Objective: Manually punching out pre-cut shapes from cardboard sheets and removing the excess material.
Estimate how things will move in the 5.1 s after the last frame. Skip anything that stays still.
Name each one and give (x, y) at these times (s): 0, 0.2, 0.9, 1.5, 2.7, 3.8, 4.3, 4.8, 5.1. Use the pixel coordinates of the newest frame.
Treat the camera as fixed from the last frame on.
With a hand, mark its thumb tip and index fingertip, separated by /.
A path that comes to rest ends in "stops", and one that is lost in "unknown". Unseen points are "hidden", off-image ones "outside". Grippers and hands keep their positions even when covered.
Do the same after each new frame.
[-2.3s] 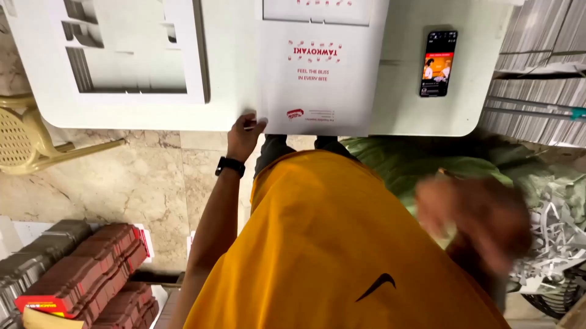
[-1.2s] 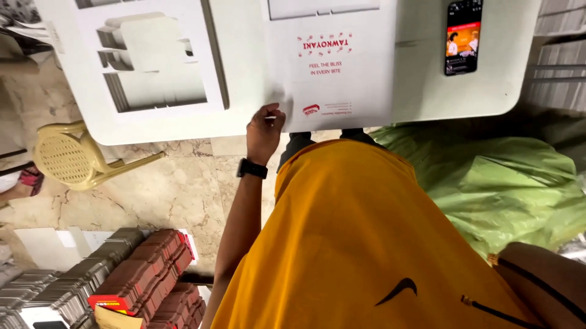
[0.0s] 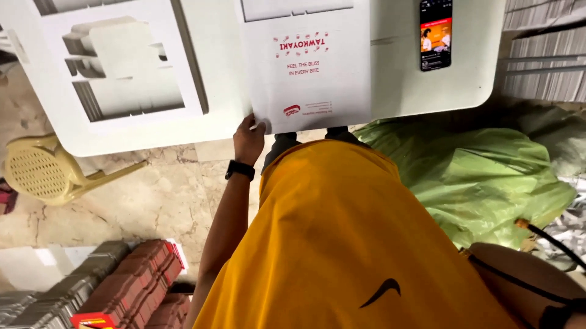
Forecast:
stack of white Tawkoyaki printed cardboard sheets: (303, 43) (306, 45) (304, 43) (306, 47) (313, 40) (309, 39) (307, 43) (314, 51) (312, 55)
left hand: (262, 124)/(252, 115) (262, 116)/(255, 118) (270, 109)/(260, 113) (269, 124)/(255, 144) (304, 118)/(301, 129) (293, 118)/(290, 132) (298, 123)/(300, 130) (307, 129)/(302, 143) (295, 128)/(290, 138)
right hand: outside (554, 188)/(561, 213) (280, 108)/(287, 114) (323, 96)/(321, 77) (314, 118)/(294, 71) (308, 109)/(292, 68) (306, 111)/(289, 68) (320, 109)/(308, 83) (295, 128)/(311, 128)

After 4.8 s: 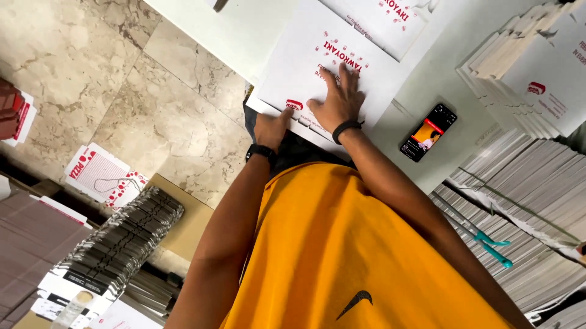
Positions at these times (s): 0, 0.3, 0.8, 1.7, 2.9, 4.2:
stack of white Tawkoyaki printed cardboard sheets: (350, 50) (347, 51) (344, 51) (347, 50) (344, 53) (345, 28)
left hand: (291, 105)/(272, 115) (283, 95)/(267, 100) (287, 96)/(267, 98) (275, 83)/(253, 89) (337, 144)/(376, 88) (289, 25)/outside
right hand: (312, 101)/(322, 71) (281, 96)/(292, 109) (286, 94)/(294, 107) (370, 155)/(366, 161) (348, 152)/(333, 151) (338, 125)/(354, 127)

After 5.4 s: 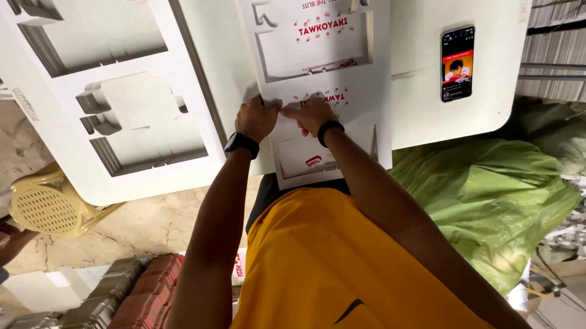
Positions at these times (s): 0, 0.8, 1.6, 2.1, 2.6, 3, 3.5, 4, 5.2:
left hand: (282, 104)/(269, 108) (278, 123)/(260, 107) (281, 109)/(278, 110) (297, 87)/(311, 63) (315, 94)/(313, 78) (315, 93)/(313, 79) (315, 88)/(325, 74) (310, 96)/(319, 75) (310, 89)/(317, 80)
right hand: (283, 113)/(299, 127) (278, 108)/(295, 119) (284, 106)/(295, 119) (314, 98)/(315, 115) (328, 98)/(325, 119) (320, 93)/(321, 113) (320, 89)/(321, 106) (316, 92)/(319, 109) (317, 93)/(318, 108)

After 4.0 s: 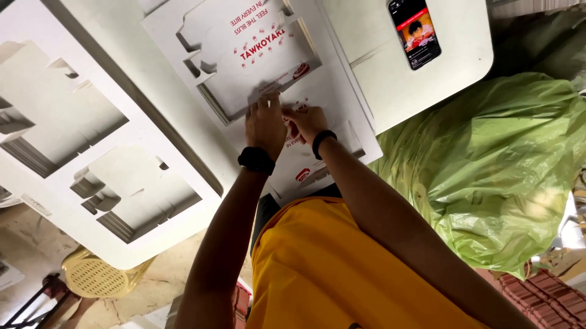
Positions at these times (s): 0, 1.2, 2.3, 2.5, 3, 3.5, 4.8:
left hand: (274, 116)/(275, 95) (273, 110)/(276, 99) (283, 118)/(280, 109) (271, 117)/(267, 97) (267, 120)/(254, 106) (269, 123)/(258, 110) (269, 119)/(262, 105)
right hand: (278, 112)/(287, 126) (278, 114)/(286, 125) (289, 118)/(286, 129) (282, 116)/(285, 126) (272, 126)/(282, 145) (267, 129)/(274, 143) (265, 120)/(274, 144)

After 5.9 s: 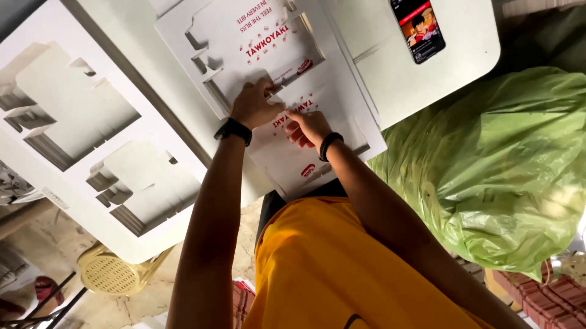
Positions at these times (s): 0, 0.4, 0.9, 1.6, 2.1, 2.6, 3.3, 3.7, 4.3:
stack of white Tawkoyaki printed cardboard sheets: (278, 87) (279, 90) (278, 88) (277, 90) (279, 93) (280, 94) (283, 94) (276, 100) (280, 106)
left hand: (284, 110)/(272, 91) (289, 101)/(284, 92) (287, 106)/(282, 94) (284, 106)/(277, 94) (278, 121)/(269, 97) (276, 121)/(262, 105) (275, 118)/(272, 125) (235, 137)/(223, 120) (269, 169)/(253, 153)
right hand: (290, 114)/(288, 132) (291, 112)/(293, 128) (287, 109)/(291, 123) (286, 109)/(289, 121) (286, 112)/(289, 123) (266, 135)/(276, 148) (280, 131)/(285, 142) (256, 134)/(269, 144) (261, 154)/(272, 164)

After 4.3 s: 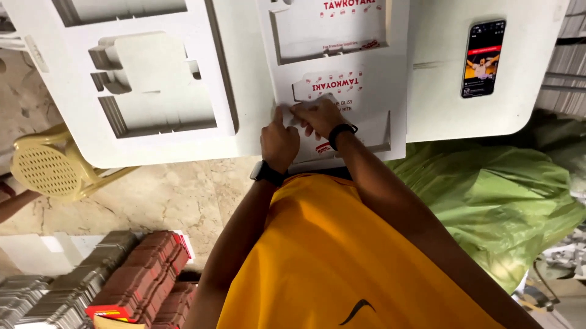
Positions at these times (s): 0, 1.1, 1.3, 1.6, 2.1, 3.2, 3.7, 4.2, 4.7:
stack of white Tawkoyaki printed cardboard sheets: (333, 71) (330, 73) (331, 71) (332, 72) (333, 73) (331, 73) (333, 78) (345, 76) (336, 74)
left hand: (290, 128)/(280, 106) (285, 124)/(277, 111) (290, 126)/(279, 112) (292, 120)/(282, 111) (285, 113)/(280, 111) (287, 110)/(274, 101) (289, 109)/(277, 110) (324, 102)/(314, 99) (291, 105)/(277, 102)
right hand: (294, 108)/(300, 123) (283, 113)/(297, 125) (288, 113)/(298, 125) (291, 113)/(298, 122) (290, 113)/(301, 125) (288, 114)/(298, 124) (292, 113)/(300, 123) (314, 105)/(315, 109) (375, 94)/(376, 91)

